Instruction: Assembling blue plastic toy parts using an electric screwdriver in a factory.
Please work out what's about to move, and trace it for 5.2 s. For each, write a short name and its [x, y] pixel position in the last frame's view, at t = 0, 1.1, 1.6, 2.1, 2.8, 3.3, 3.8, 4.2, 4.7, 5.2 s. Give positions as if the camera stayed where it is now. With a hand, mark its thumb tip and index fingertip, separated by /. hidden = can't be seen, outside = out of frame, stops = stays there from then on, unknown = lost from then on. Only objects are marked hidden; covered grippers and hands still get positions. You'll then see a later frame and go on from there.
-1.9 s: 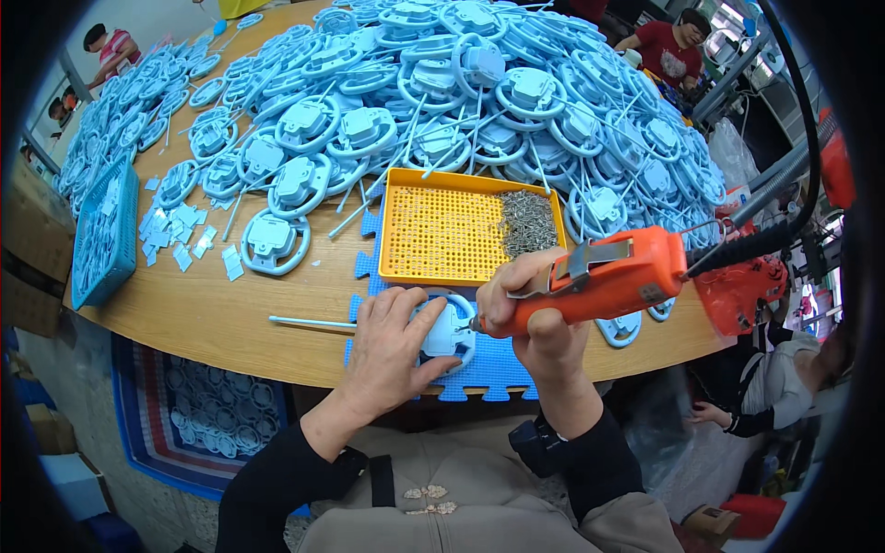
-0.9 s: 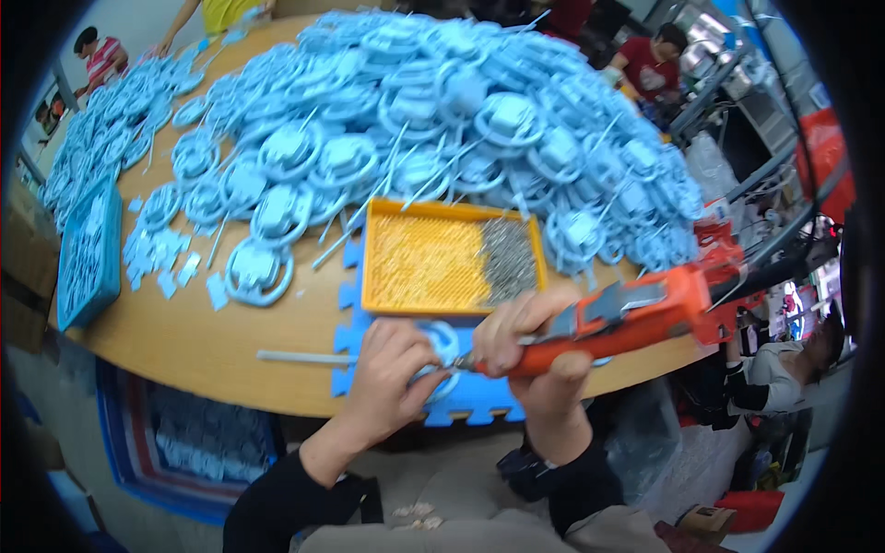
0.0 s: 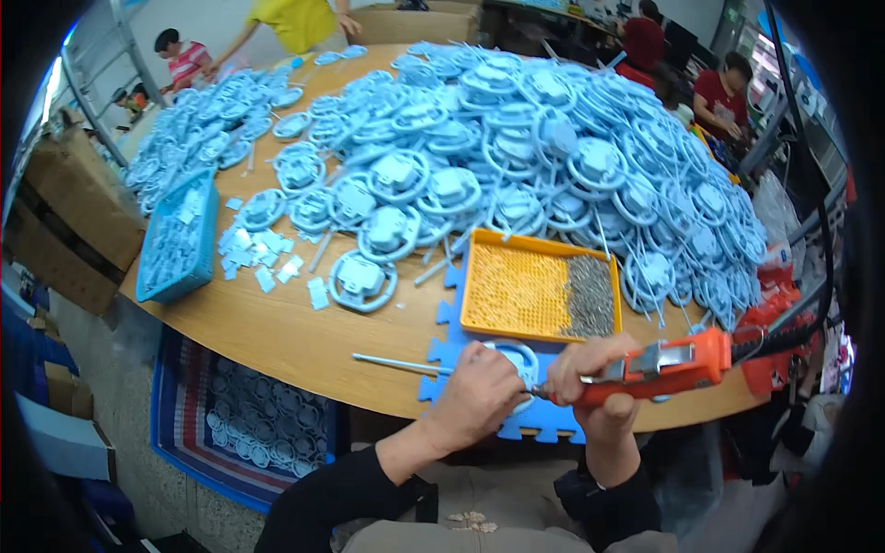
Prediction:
orange electric screwdriver: [650, 369] [607, 328] [655, 287] [654, 283] [667, 287] [638, 339] [657, 315] [643, 284] [634, 281] [660, 316]
blue toy steering wheel: [362, 279] [362, 279] [362, 279] [431, 357] [497, 368] [503, 369] [466, 365] [346, 319] stops
blue toy steering wheel: [389, 231] [389, 231] [389, 231] [389, 231] [389, 231] [389, 231] [389, 231] [389, 231] [393, 259] [491, 366]
left hand: [522, 401]/[521, 383] [500, 402]/[502, 354] [343, 316]/[330, 263] [429, 386]/[414, 344] [507, 406]/[490, 357] [522, 399]/[492, 354] [473, 395]/[458, 342] [376, 280]/[366, 227] [378, 284]/[373, 240] [501, 398]/[483, 352]
right hand: [629, 413]/[582, 367] [568, 353]/[552, 329] [647, 296]/[622, 272] [650, 301]/[620, 275] [663, 311]/[628, 279] [590, 377]/[577, 335] [646, 342]/[601, 306] [636, 298]/[606, 277] [619, 293]/[595, 280] [675, 351]/[613, 307]

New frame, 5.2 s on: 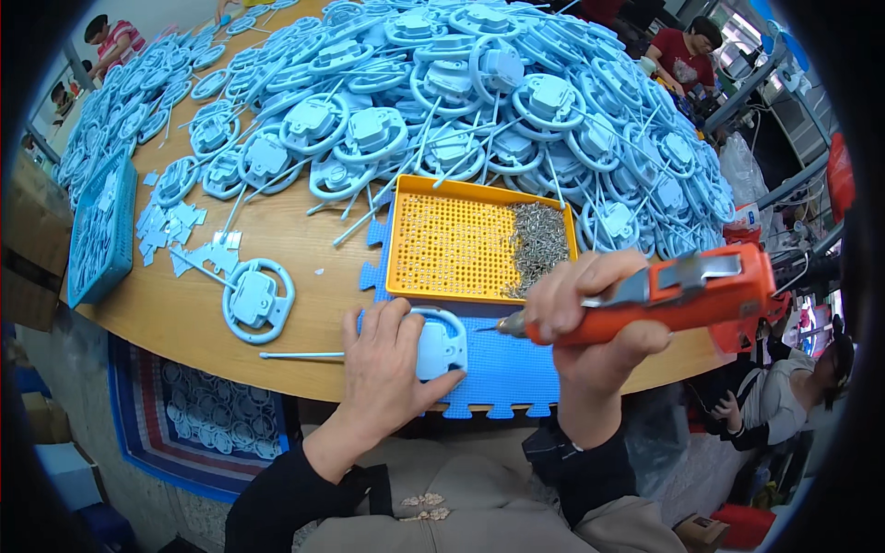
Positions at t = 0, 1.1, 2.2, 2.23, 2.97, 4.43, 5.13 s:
orange electric screwdriver: [647, 297] [689, 378] [622, 343] [620, 341] [609, 337] [575, 345] [625, 252]
blue toy steering wheel: [429, 347] [390, 354] [310, 419] [310, 418] [301, 410] hidden hidden
bunch of small blue plastic covers: [176, 232] [176, 232] [176, 232] [176, 232] [176, 232] [176, 232] [168, 184]
left hand: [448, 376]/[421, 326] [400, 378]/[370, 316] [324, 427]/[304, 400] [323, 427]/[304, 401] [304, 425]/[305, 375] [210, 380]/[161, 349] [206, 188]/[169, 162]
right hand: [670, 348]/[581, 279] [668, 386]/[602, 321] [537, 351]/[563, 329] [535, 349]/[561, 327] [521, 353]/[545, 323] [590, 351]/[547, 299] [620, 298]/[580, 253]

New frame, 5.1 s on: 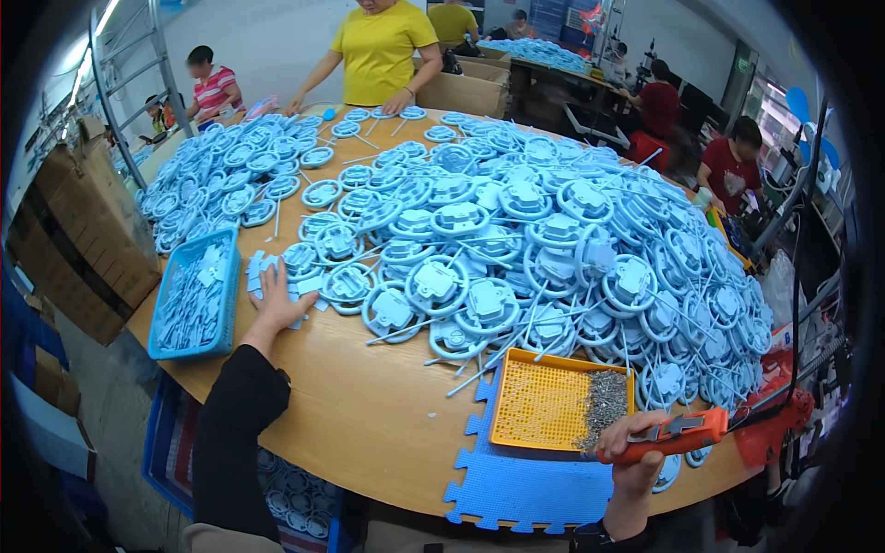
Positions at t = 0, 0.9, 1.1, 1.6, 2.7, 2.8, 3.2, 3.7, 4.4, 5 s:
orange electric screwdriver: [666, 437] [666, 460] [673, 462] [692, 424] [692, 424] [692, 424] [692, 424] [692, 424] [688, 412] [720, 422]
blue toy steering wheel: [436, 283] [393, 384] [407, 416] [421, 413] stops
blue toy steering wheel: [391, 312] [391, 312] [391, 312] [391, 312] [391, 312] [391, 312] [391, 312] [458, 348] [423, 436] [423, 436]
blue toy steering wheel: [665, 470] [665, 470] [665, 470] [670, 464] [359, 467] [325, 435] [347, 422] stops
blue toy steering wheel: [698, 453] [698, 453] [698, 453] hidden [673, 535] [611, 532] [528, 486] stops
left hand: [315, 296]/[278, 258] [390, 381]/[366, 374] [408, 415]/[383, 402] [660, 499]/[683, 470] [378, 475]/[337, 429] [342, 432]/[309, 399] [433, 388]/[422, 354] [459, 347]/[457, 335] [413, 482]/[419, 459] [584, 438]/[578, 390]
right hand: [659, 458]/[639, 422] [608, 491]/[628, 431] [614, 498]/[645, 433] [682, 421]/[692, 418] [684, 548]/[681, 510] [626, 547]/[621, 510] [536, 507]/[534, 482] [664, 473]/[685, 450] [647, 428]/[657, 388] [693, 433]/[696, 405]

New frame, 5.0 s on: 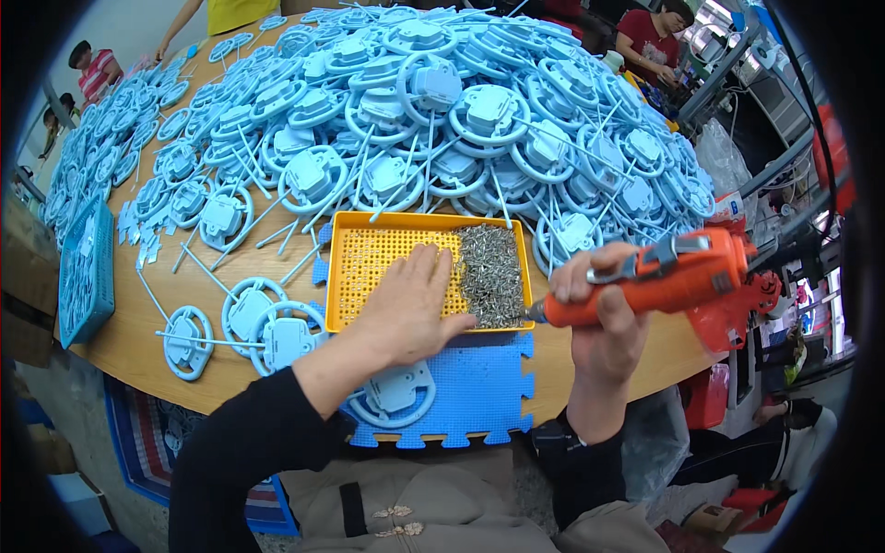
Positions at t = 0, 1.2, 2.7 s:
orange electric screwdriver: [650, 279] [675, 278] [637, 233]
left hand: [464, 319]/[443, 256] [510, 302]/[477, 238] [480, 322]/[480, 277]
right hand: [602, 298]/[602, 254] [635, 299]/[631, 244] [568, 252]/[551, 168]

